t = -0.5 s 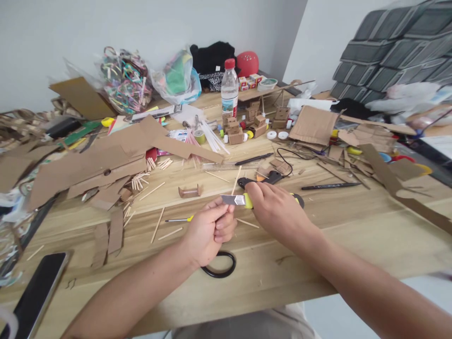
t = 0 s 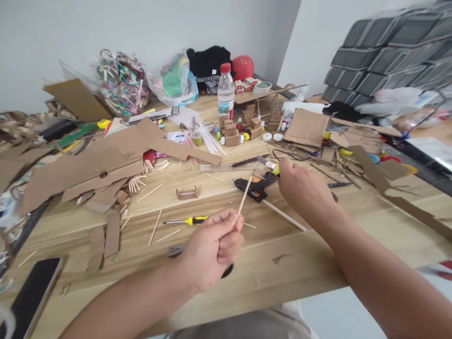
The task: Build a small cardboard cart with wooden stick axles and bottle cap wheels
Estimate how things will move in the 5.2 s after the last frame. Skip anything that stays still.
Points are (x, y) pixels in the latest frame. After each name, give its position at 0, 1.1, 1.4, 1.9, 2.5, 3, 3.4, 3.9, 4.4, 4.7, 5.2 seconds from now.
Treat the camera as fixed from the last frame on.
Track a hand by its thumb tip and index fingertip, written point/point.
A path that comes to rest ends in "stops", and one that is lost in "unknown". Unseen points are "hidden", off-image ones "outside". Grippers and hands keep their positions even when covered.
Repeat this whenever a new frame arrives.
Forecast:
yellow and black utility knife: (288, 176) (270, 192) (275, 183) (273, 190) (260, 200) (260, 201) (260, 200) (260, 199) (257, 201) (259, 199) (259, 198)
thin wooden stick: (244, 199) (240, 196) (248, 201) (250, 212) (228, 203) (228, 204) (227, 204) (227, 205) (229, 206) (228, 206) (225, 205)
left hand: (244, 212)/(230, 226) (246, 207)/(231, 223) (250, 213)/(234, 231) (257, 214)/(243, 233) (242, 198)/(233, 207) (244, 201)/(232, 212) (241, 203)/(230, 211) (239, 199)/(230, 208) (242, 201)/(234, 210) (242, 200)/(231, 209) (230, 201)/(228, 205)
right hand: (285, 177)/(270, 180) (264, 189)/(255, 190) (273, 183)/(262, 184) (248, 183)/(257, 196) (257, 197)/(248, 202) (259, 192)/(246, 199) (260, 193)/(247, 199) (261, 193)/(249, 198) (255, 199)/(244, 201) (257, 194)/(245, 197) (256, 194)/(244, 197)

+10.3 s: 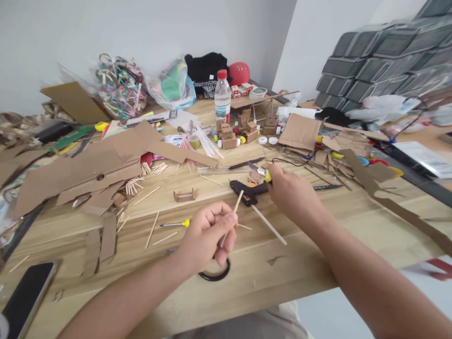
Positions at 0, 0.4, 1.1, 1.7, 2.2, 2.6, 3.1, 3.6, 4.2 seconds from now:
yellow and black utility knife: (278, 179) (255, 205) (258, 200) (271, 185) (257, 203) (276, 180) (268, 190) (253, 204) (269, 185)
thin wooden stick: (232, 217) (226, 210) (226, 212) (227, 210) (230, 212) (234, 216) (237, 216) (227, 209) (230, 211)
left hand: (244, 212)/(232, 229) (238, 203)/(226, 217) (239, 205)/(229, 221) (237, 208)/(228, 224) (240, 205)/(231, 221) (243, 214)/(233, 233) (241, 211)/(233, 227) (235, 203)/(231, 216) (239, 208)/(230, 223)
right hand: (271, 184)/(258, 184) (252, 200)/(242, 206) (256, 199)/(242, 199) (268, 184)/(258, 185) (250, 196)/(240, 202) (271, 183)/(257, 182) (260, 190)/(249, 188) (250, 198)/(239, 206) (265, 188)/(253, 188)

